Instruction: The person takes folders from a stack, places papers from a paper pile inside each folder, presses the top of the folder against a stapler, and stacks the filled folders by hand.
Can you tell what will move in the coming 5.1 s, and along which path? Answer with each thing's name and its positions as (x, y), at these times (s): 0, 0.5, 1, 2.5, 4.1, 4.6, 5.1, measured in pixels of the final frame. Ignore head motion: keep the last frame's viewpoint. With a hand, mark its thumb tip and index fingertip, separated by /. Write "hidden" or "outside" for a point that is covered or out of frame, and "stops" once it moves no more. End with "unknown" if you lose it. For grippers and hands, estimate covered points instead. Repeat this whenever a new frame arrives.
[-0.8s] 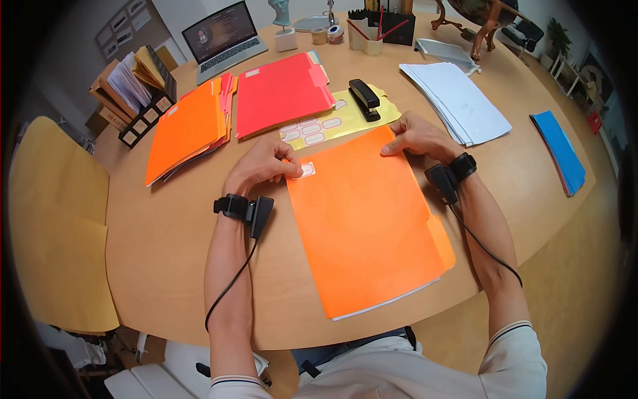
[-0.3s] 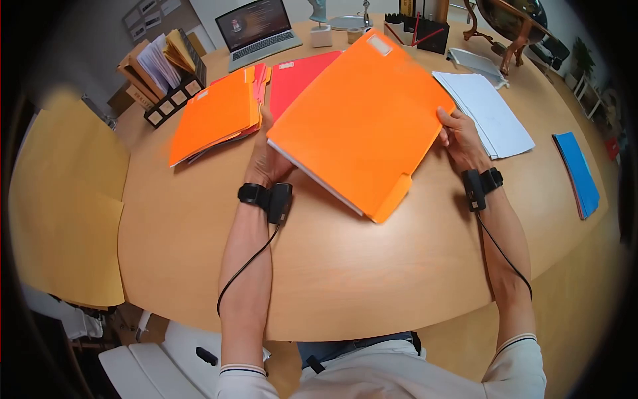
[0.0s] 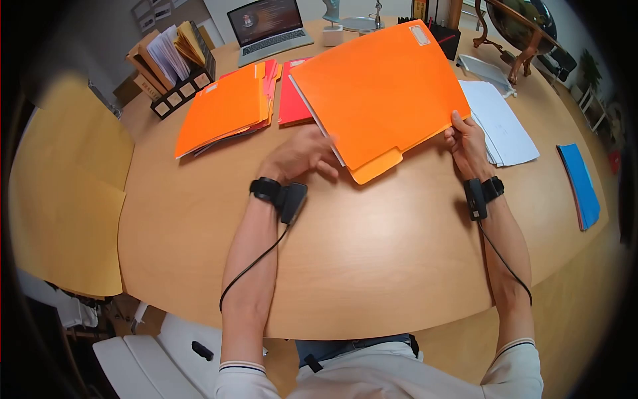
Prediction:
orange folder: (379, 98) (241, 60) (224, 107) (245, 98) stops
red folder: (293, 98) (293, 98) (293, 98) (368, 89) (334, 205) (328, 205) (328, 204)
bunch of white paper sheets: (500, 122) (500, 122) (500, 122) (500, 122) (500, 122) (493, 114) (410, 99)
left hand: (318, 112)/(349, 128) (263, 95)/(278, 104) (229, 109)/(240, 125) (320, 139)/(320, 106) (275, 163)/(277, 173) (253, 240)/(254, 246) (230, 274)/(232, 284)
right hand: (455, 112)/(448, 113) (454, 109)/(442, 107) (449, 111)/(439, 109) (450, 105)/(429, 115) (478, 116)/(480, 123) (499, 133)/(499, 132) (444, 109)/(429, 97)

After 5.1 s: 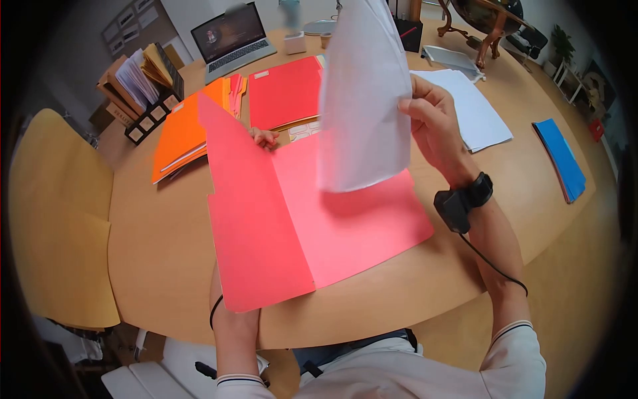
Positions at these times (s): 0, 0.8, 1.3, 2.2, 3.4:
red folder: (304, 211) (282, 215) (316, 193) (351, 192) (365, 193)
bunch of white paper sheets: (365, 100) (349, 196) (372, 188) hidden hidden
left hand: (219, 292)/(222, 301) (254, 134)/(252, 144) (242, 109)/(264, 136) (290, 158)/(284, 148) (305, 141)/(299, 133)
right hand: (403, 104)/(387, 95) (367, 149)/(379, 161) (369, 160)/(389, 166) (389, 126)/(393, 137) (393, 133)/(386, 106)

